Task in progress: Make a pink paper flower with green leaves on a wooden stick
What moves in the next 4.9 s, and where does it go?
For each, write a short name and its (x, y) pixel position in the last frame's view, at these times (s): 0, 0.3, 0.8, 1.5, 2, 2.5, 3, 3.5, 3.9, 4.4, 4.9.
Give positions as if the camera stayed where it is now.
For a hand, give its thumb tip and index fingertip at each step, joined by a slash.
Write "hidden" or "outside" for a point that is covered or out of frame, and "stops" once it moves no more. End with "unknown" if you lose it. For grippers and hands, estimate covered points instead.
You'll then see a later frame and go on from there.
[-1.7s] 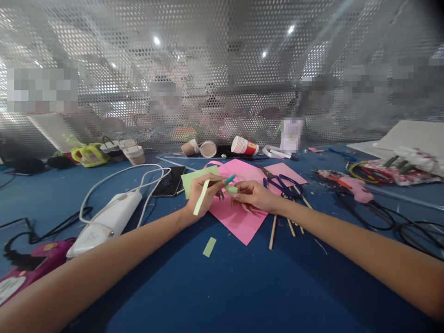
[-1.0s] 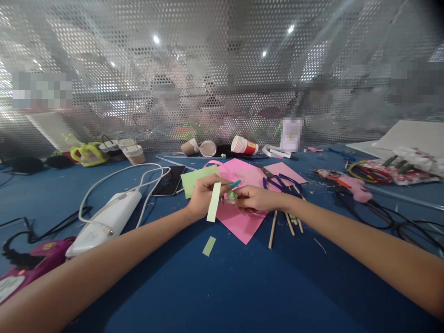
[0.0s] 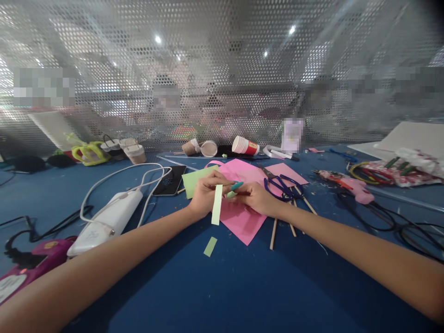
light green paper strip: (219, 196) (221, 199) (224, 200) (221, 199) (222, 179) (221, 188) (222, 190) (224, 190) (216, 182) (219, 187) (224, 189)
left hand: (235, 188)/(235, 184) (237, 192)/(239, 191) (237, 191)/(237, 190) (234, 188)/(231, 184) (230, 182)/(226, 184) (233, 185)/(227, 184) (233, 185)/(226, 183) (234, 186)/(226, 185) (231, 182)/(228, 183) (233, 185)/(228, 184) (238, 189)/(233, 189)
right hand: (228, 200)/(226, 201) (229, 200)/(232, 202) (230, 204)/(228, 201) (228, 195)/(228, 195) (227, 195)/(233, 197) (225, 202)/(232, 200) (228, 195)/(234, 198) (230, 193)/(235, 198) (233, 190)/(235, 194) (229, 196)/(237, 198) (231, 201)/(234, 199)

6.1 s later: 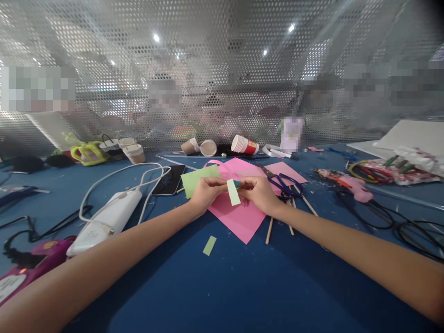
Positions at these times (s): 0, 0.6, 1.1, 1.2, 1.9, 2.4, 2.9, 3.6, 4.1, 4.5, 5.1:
light green paper strip: (232, 191) (234, 188) (226, 172) (225, 172) (226, 172) (233, 171) (223, 171) (223, 173) (224, 177) (227, 178) (229, 177)
left hand: (235, 187)/(231, 187) (235, 185)/(231, 183) (231, 180)/(229, 183) (231, 179)/(229, 183) (228, 178)/(232, 184) (236, 190)/(236, 187) (232, 183)/(230, 187) (231, 182)/(228, 185) (234, 190)/(231, 189) (235, 192)/(232, 191) (230, 181)/(227, 185)
right hand: (232, 190)/(237, 192) (229, 194)/(235, 193) (230, 193)/(237, 195) (231, 193)/(239, 194) (233, 192)/(240, 193) (234, 196)/(234, 198) (233, 192)/(242, 194) (231, 198)/(242, 196) (232, 195)/(239, 194) (231, 198)/(237, 195) (226, 197)/(232, 196)

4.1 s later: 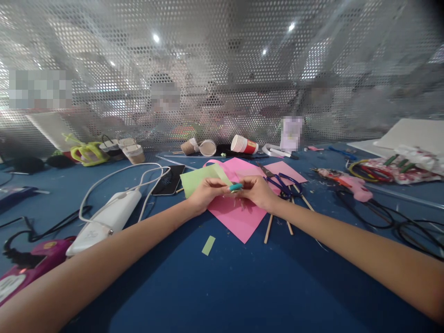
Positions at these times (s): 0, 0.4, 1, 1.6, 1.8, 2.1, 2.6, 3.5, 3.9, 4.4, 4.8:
light green paper strip: (223, 177) (226, 178) (228, 177) (225, 176) (228, 184) (228, 186) (228, 187) (228, 180) stops
left hand: (233, 190)/(230, 189) (234, 192)/(231, 191) (229, 181)/(226, 185) (232, 183)/(226, 185) (232, 183)/(224, 187) (232, 182)/(223, 186) (232, 185)/(226, 187) (233, 185)/(227, 187) (232, 185)/(224, 187) (228, 179)/(225, 183) (229, 179)/(225, 182)
right hand: (231, 195)/(238, 193) (230, 198)/(236, 195) (225, 197)/(231, 196) (225, 197)/(237, 197) (225, 198)/(236, 199) (225, 201)/(237, 201) (228, 195)/(235, 202) (229, 189)/(246, 183) (227, 193)/(229, 193) (226, 194)/(233, 197) (224, 196)/(233, 198)

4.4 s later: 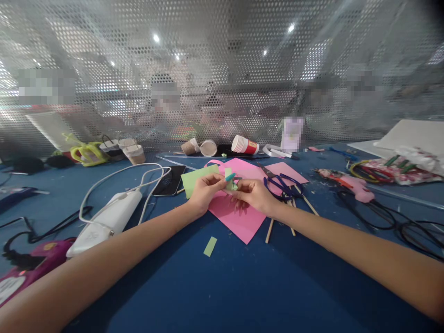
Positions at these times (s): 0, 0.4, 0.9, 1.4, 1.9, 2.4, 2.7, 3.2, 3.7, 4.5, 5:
light green paper strip: (230, 180) (230, 183) (231, 184) (235, 184) (238, 185) (231, 181) (233, 182) (233, 184) (234, 186) (235, 187) (237, 189)
left hand: (230, 180)/(227, 183) (230, 180)/(226, 182) (232, 182)/(227, 184) (234, 187)/(233, 184) (237, 189)/(240, 185) (232, 182)/(231, 181) (233, 184)/(232, 185) (233, 182)/(231, 182) (235, 185)/(233, 184) (237, 187)/(233, 186) (237, 187)/(236, 177)
right hand: (227, 194)/(234, 197) (225, 197)/(234, 199) (226, 197)/(234, 200) (231, 189)/(233, 191) (230, 190)/(232, 190) (227, 194)/(224, 192) (226, 192)/(225, 193) (228, 197)/(234, 196) (233, 194)/(237, 200) stops

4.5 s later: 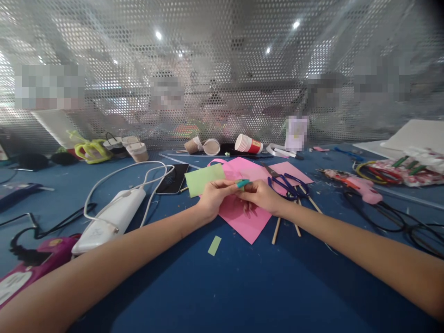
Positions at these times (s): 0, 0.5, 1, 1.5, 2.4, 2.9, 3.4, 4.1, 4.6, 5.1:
left hand: (242, 186)/(238, 185) (242, 186)/(241, 176) (245, 189)/(245, 176) (238, 182)/(238, 175) (239, 198)/(244, 185) (242, 200)/(236, 196) stops
right hand: (232, 195)/(239, 201) (238, 189)/(239, 200) (238, 189)/(233, 189) (238, 186)/(228, 189) (237, 192)/(241, 201) (241, 189)/(242, 201) (238, 184)/(239, 194) (242, 192)/(241, 193) (239, 184)/(241, 190) (238, 182)/(247, 188)

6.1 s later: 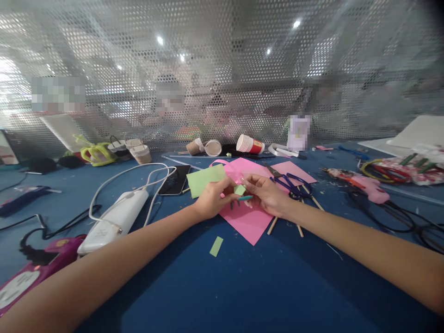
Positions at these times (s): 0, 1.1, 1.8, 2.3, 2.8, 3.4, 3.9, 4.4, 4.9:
left hand: (242, 196)/(235, 192) (244, 201)/(240, 194) (243, 201)/(240, 192) (243, 199)/(238, 194) (245, 201)/(240, 194) (245, 200)/(238, 193) (244, 199)/(238, 191) (241, 191)/(232, 196) (236, 181)/(235, 199)
right hand: (243, 182)/(245, 186) (239, 186)/(246, 191) (238, 184)/(246, 191) (238, 184)/(245, 191) (238, 188)/(247, 192) (246, 178)/(246, 195) (239, 190)/(246, 194) (240, 182)/(247, 189) (239, 182)/(247, 195)

